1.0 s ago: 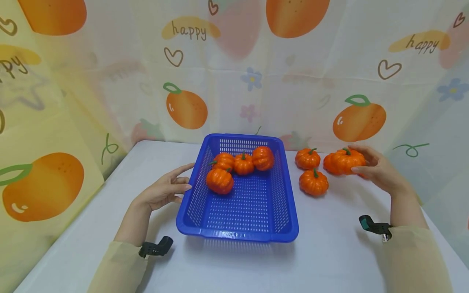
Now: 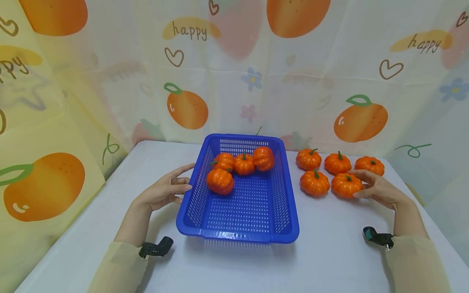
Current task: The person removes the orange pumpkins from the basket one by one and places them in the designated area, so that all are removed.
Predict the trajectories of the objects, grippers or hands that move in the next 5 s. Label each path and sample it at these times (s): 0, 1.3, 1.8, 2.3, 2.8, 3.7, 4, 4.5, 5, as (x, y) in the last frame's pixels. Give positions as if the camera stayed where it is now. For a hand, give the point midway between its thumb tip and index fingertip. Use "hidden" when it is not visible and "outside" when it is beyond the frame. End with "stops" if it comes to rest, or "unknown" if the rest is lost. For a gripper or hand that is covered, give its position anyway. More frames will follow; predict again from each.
orange toy pumpkin: (221, 181) (221, 181) (221, 181) (221, 181) (221, 181) (226, 186) (227, 185) (223, 159) (242, 131)
right hand: (343, 182) (341, 147) (310, 121) (269, 109) (221, 136) (218, 183) (221, 180) (221, 156) (245, 130)

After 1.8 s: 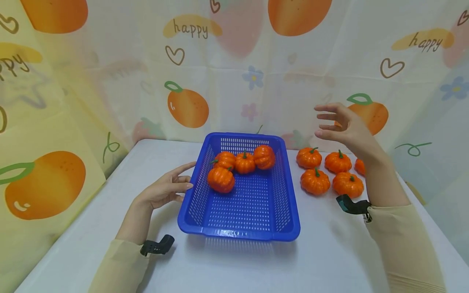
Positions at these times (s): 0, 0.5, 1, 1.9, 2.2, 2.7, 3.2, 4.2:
orange toy pumpkin: (221, 179) (221, 179) (221, 179) (227, 185) (229, 184) (224, 158) (243, 129) (309, 118)
right hand: (311, 120) (270, 108) (222, 135) (219, 182) (222, 179) (222, 154) (247, 129) (308, 116)

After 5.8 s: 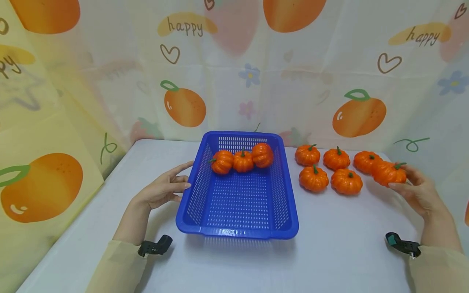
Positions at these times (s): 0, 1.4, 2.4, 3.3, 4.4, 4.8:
orange toy pumpkin: (389, 174) (378, 186) stops

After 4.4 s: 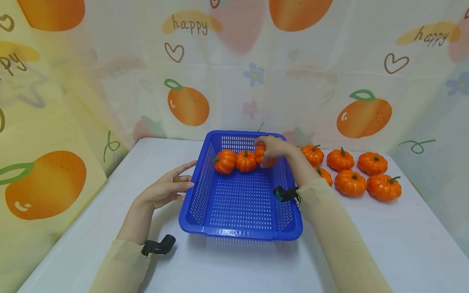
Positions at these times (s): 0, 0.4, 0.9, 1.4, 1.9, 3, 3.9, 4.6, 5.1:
orange toy pumpkin: (265, 156) (265, 157) (265, 157) (265, 130) (295, 133) (335, 181) (331, 212) (337, 210) (337, 210)
right hand: (252, 154) (256, 157) (256, 150) (261, 129) (292, 132) (331, 178) (325, 206) (327, 202) (330, 198)

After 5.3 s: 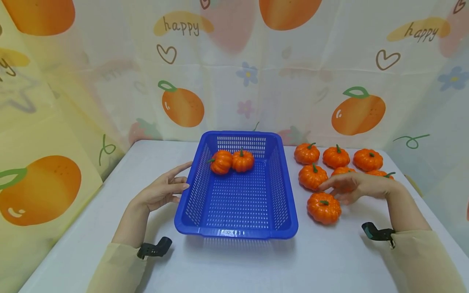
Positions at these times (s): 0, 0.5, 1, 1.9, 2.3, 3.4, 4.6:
orange toy pumpkin: (243, 161) (243, 161) (243, 161) (243, 161) (243, 161) (249, 173) (236, 140)
right hand: (326, 194) (314, 171) (279, 129) (240, 133) (237, 148) (242, 171) (231, 138)

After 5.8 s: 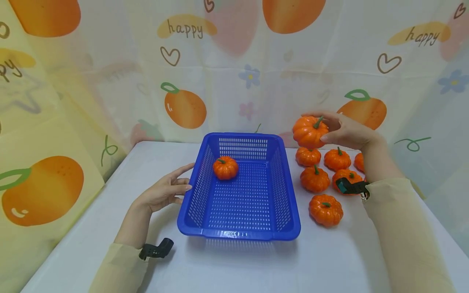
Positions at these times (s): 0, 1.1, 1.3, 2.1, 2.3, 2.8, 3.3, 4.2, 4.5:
orange toy pumpkin: (310, 132) (359, 192) (363, 204) (361, 213) stops
right hand: (306, 128) (356, 185) (360, 197) (359, 203) (359, 203) (359, 201) (363, 189) (316, 147) (290, 136)

